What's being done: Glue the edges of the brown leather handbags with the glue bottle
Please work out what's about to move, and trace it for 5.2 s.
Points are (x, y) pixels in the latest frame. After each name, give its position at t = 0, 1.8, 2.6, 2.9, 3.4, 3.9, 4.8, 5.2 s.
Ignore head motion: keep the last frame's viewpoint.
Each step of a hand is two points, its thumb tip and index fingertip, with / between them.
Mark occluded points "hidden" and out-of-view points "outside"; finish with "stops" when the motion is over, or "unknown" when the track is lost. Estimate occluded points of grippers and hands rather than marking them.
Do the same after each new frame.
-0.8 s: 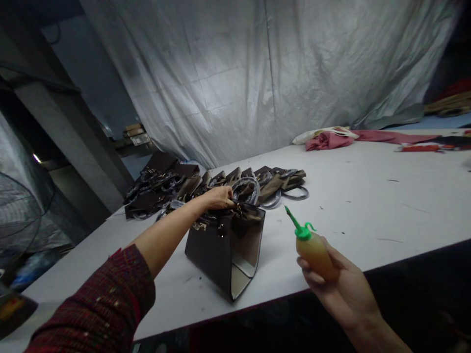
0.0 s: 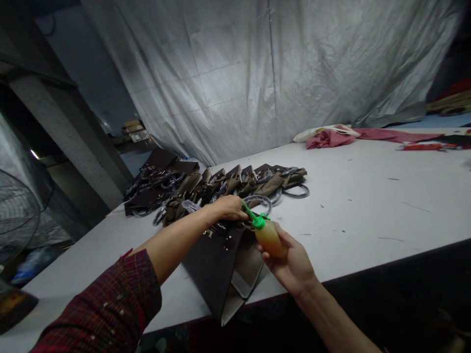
glue bottle with green nozzle: (269, 238) (318, 246) (310, 247) (310, 246) (305, 263) (304, 277) (293, 301) (295, 295)
brown leather handbag: (223, 265) hidden (239, 271) stops
right hand: (273, 226)/(266, 227) (316, 238)/(322, 245) (308, 239)/(315, 246) (306, 243)/(314, 250) (304, 255)/(309, 261) (304, 267)/(304, 272) (299, 299)/(292, 298) (297, 297)/(294, 303)

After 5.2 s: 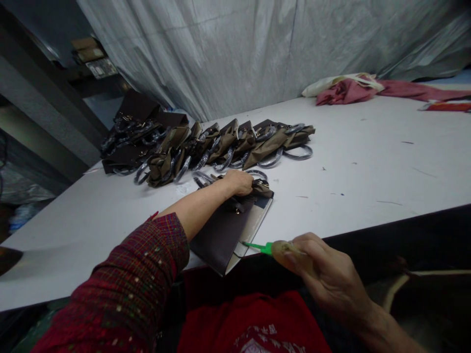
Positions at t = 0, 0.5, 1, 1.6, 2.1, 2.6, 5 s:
glue bottle with green nozzle: (290, 256) (287, 228) (288, 223) (284, 220) (286, 226) (291, 238) (278, 244)
brown leather handbag: (230, 227) (203, 206) (201, 215) (194, 219) (195, 222) (194, 231) (195, 259)
left hand: (249, 188)/(248, 187) (215, 166)/(208, 165) (191, 196)/(185, 199) (190, 202)/(185, 204) (187, 204)/(185, 207) (178, 215)/(179, 220) (178, 288)/(193, 265)
right hand: (292, 258)/(288, 262) (289, 230)/(285, 229) (288, 223)/(290, 226) (283, 221)/(285, 224) (284, 223)/(288, 228) (289, 232)/(289, 236) (281, 248)/(278, 247)

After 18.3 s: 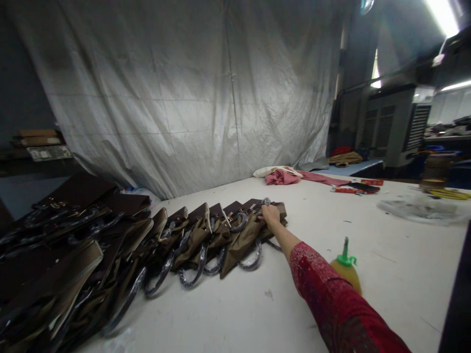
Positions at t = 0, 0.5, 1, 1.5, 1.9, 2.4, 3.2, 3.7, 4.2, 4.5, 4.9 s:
brown leather handbag: hidden (266, 193) (224, 253) hidden hidden outside outside outside outside outside outside

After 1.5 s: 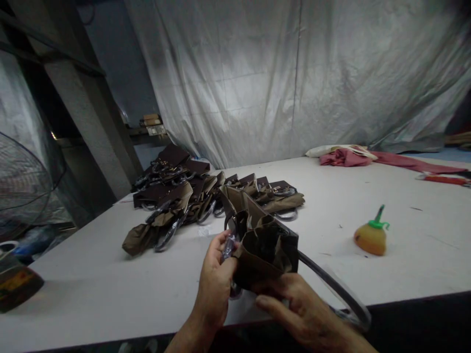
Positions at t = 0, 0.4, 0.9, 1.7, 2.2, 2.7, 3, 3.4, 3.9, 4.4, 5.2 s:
brown leather handbag: (259, 243) (267, 239) (238, 233) (227, 221) (237, 232) (238, 227) (232, 227) (248, 238) (247, 242) (251, 237) (250, 233)
left hand: (241, 257)/(231, 232) (251, 270)/(245, 259) (226, 275)/(228, 272) (195, 252)/(201, 246) (169, 239)/(170, 245) (186, 237)/(183, 216) (195, 224)/(184, 209) (188, 229)/(190, 213) (196, 238)/(195, 226) (197, 238)/(195, 226) (195, 232)/(192, 226)
right hand: (259, 293)/(254, 300) (273, 250)/(266, 238) (250, 222)/(249, 222) (227, 217)/(229, 211) (243, 256)/(243, 248) (220, 246)/(216, 239) (225, 244)/(217, 243) (281, 262)/(263, 259) (232, 220)/(233, 220) (227, 199)/(228, 198) (224, 196)/(227, 197)

